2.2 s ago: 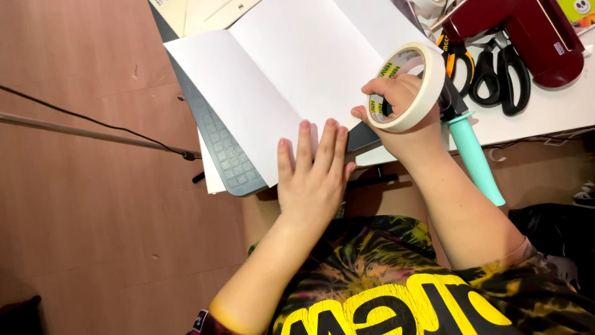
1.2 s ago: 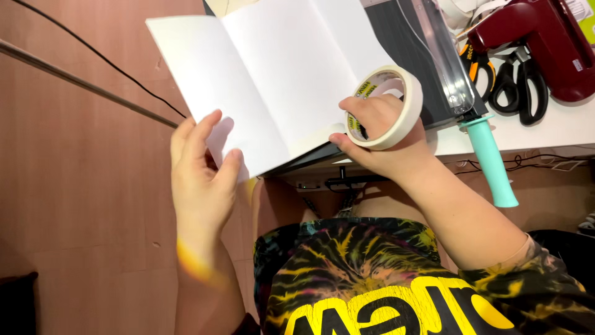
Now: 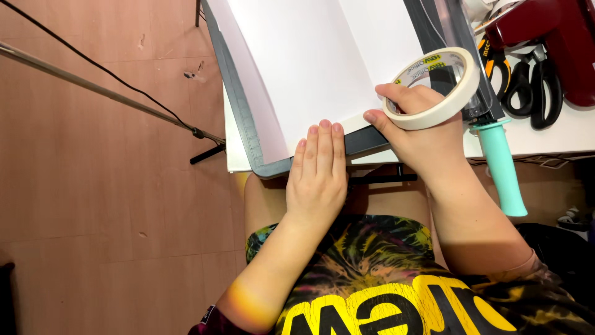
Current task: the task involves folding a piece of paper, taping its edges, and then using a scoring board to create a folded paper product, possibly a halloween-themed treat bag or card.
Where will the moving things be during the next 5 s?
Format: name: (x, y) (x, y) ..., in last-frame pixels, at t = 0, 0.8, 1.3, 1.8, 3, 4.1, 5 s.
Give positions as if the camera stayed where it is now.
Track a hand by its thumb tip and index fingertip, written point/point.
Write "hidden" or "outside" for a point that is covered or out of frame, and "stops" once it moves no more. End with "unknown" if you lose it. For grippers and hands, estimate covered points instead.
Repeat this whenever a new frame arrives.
folded paper with Halloween print: (311, 61) (304, 67) (311, 68) (327, 63) (314, 68) stops
white tape roll: (430, 88) (427, 78) (417, 79) (420, 75) (367, 82) (364, 79) (360, 78)
orange and black scissors: (494, 61) (494, 61) (494, 61) (494, 61) (494, 61) (534, 77) (461, 195)
left hand: (328, 162)/(338, 125) (333, 162)/(337, 125) (350, 151)/(352, 117) (337, 164)/(340, 131) (344, 105)/(330, 75) (337, 113)/(326, 94) (336, 114)/(324, 94)
right hand: (369, 109)/(379, 89) (377, 108)/(378, 94) (378, 109)/(376, 98) (380, 109)/(380, 93) (528, 60)/(522, 40) (551, 79)/(524, 87) (500, 226)/(428, 190)

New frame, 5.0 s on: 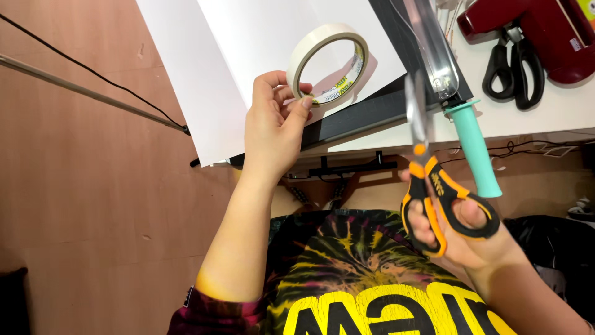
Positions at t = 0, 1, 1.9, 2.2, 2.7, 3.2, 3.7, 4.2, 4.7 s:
folded paper with Halloween print: (265, 56) (265, 56) (265, 56) (265, 56) (298, 56) (300, 49) (298, 47) (281, 44) (308, 90)
white tape roll: (328, 65) (337, 67) (306, 42) (293, 37) (293, 37) (293, 37) (293, 37) (293, 37) (338, 25)
orange and black scissors: (433, 179) (401, 171) (455, 187) (481, 185) (561, 123) (489, 76) (477, 67) (497, 99) (497, 99)
left hand: (306, 103)/(293, 82) (315, 102)/(303, 85) (300, 82)/(251, 54) (348, 124)/(340, 105) (342, 112)/(348, 96) (347, 128)/(364, 101) (342, 119)/(361, 89) (314, 98)/(311, 87) (236, 125)/(229, 82)
right hand: (468, 207)/(404, 176) (424, 189)/(377, 177) (477, 215)/(427, 185) (498, 214)/(451, 178) (531, 157)/(572, 111) (491, 99)/(492, 62) (505, 83)/(485, 53) (333, 71)/(310, 37) (362, 58)/(356, 43)

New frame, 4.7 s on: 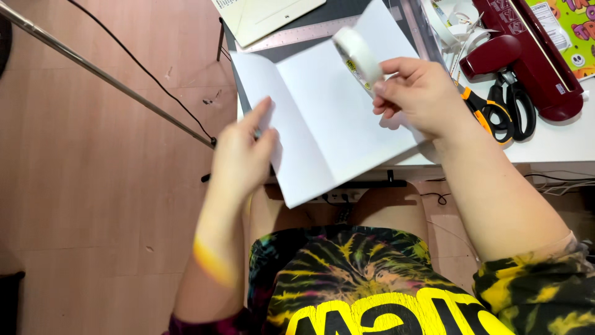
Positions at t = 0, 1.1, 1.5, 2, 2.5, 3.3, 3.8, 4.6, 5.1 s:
folded paper with Halloween print: (330, 112) (378, 119) (378, 119) (378, 119) (378, 119) (376, 132) (364, 121) (357, 114) (358, 110)
white tape roll: (359, 61) (383, 97) (393, 116) (417, 133) (433, 90) (369, 42) (331, 58) (325, 61) (339, 51)
left hand: (271, 135)/(268, 101) (364, 151)/(353, 120) (353, 129)/(363, 130) (373, 155)/(366, 138) (357, 142)/(346, 119) (307, 135)/(294, 104) (301, 138)/(306, 134) (291, 132)/(297, 111) (292, 127)/(300, 108)
right hand: (377, 88)/(372, 77) (414, 102)/(342, 114) (402, 142)/(363, 122) (386, 164)/(380, 127) (386, 117)/(392, 104) (338, 78)/(340, 66) (312, 105)/(310, 95) (310, 105)/(307, 96) (316, 80)/(312, 73)

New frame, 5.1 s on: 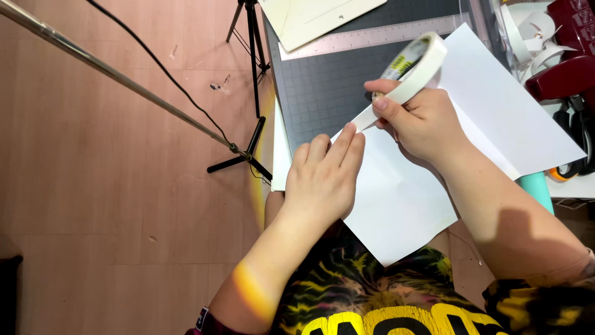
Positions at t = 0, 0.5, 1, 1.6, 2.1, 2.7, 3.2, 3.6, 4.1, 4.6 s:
folded paper with Halloween print: (437, 149) (433, 148) (432, 151) (428, 157) (428, 158) (391, 181) (384, 184) (375, 175) (376, 170) (369, 173)
white tape roll: (409, 70) (438, 52) (435, 51) (426, 52) (429, 54) (394, 78) (440, 56) (431, 48) (428, 47) (430, 43)
left hand: (348, 156)/(358, 134) (350, 156)/(358, 136) (353, 155)/(359, 136) (392, 147)/(379, 105) (374, 154)/(363, 117) (354, 129)/(347, 86) (360, 139)/(360, 108) (380, 136)/(360, 105) (382, 138)/(360, 109) (401, 128)/(373, 86)
right hand: (375, 99)/(369, 89) (398, 90)/(397, 77) (398, 86)/(396, 76) (392, 92)/(390, 78) (394, 90)/(389, 82) (357, 109)/(364, 125) (387, 80)/(384, 64) (390, 88)/(389, 71) (390, 85)/(387, 73) (388, 82)/(392, 66)

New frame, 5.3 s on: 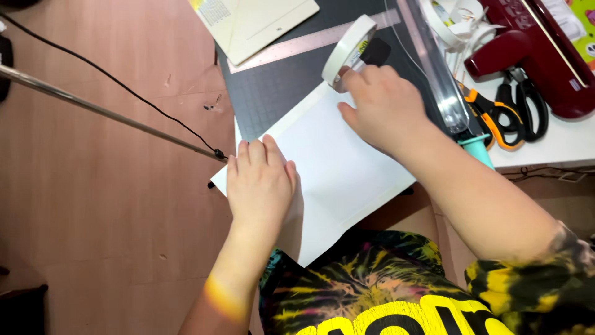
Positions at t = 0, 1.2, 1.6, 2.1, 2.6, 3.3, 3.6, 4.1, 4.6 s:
white tape roll: (349, 52) (347, 55) (325, 52) (304, 55) (295, 58) (289, 54) (291, 46) (341, 35) (335, 42)
orange and black scissors: (487, 112) (564, 114) (428, 166) (375, 146) (371, 140) (504, 113) (509, 128) stops
left hand: (287, 164)/(264, 137) (321, 99)/(307, 96) (310, 76)/(304, 84) (293, 81)/(289, 81) (288, 81)/(277, 83) (283, 79)/(263, 69) (282, 67)/(265, 61) (337, 54)/(316, 40) (330, 57)/(311, 47)
right hand: (343, 106)/(348, 81) (546, 144)/(579, 96) (483, 156)/(404, 161) (401, 142)/(357, 152) (396, 137)/(361, 145) (504, 129)/(494, 115) (518, 148)/(516, 120) (401, 135)/(392, 115) (349, 119)/(341, 90)

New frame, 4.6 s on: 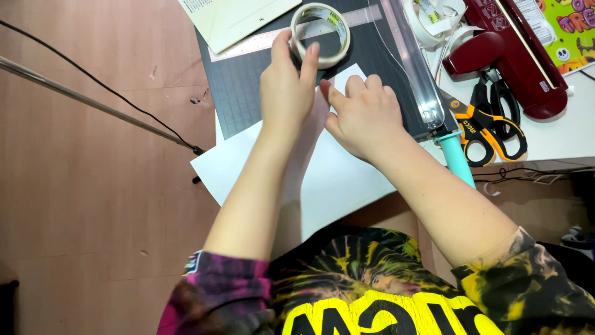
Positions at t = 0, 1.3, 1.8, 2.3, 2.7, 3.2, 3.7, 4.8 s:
folded paper with Halloween print: (311, 154) (314, 152) (342, 139) (314, 142) (314, 140) (335, 109) (320, 106) (274, 72)
white tape roll: (320, 34) (478, 63) stops
thin white tape roll: (435, 19) (435, 19) (435, 19) (435, 19) (435, 19) (435, 19) (434, 20) (487, 104)
left hand: (313, 47)/(295, 37) (240, 189)/(194, 157) (320, 168)/(317, 125) (325, 175)/(316, 132) (316, 167)/(312, 134) (371, 185)/(384, 159) (402, 222)/(421, 204) (250, 152)/(278, 143)
right hand: (331, 112)/(325, 83) (288, 175)/(284, 141) (400, 128)/(416, 90) (341, 169)/(334, 139) (331, 186)/(331, 146) (402, 138)/(396, 111) (430, 51)/(433, 41) (542, 106)/(520, 105)

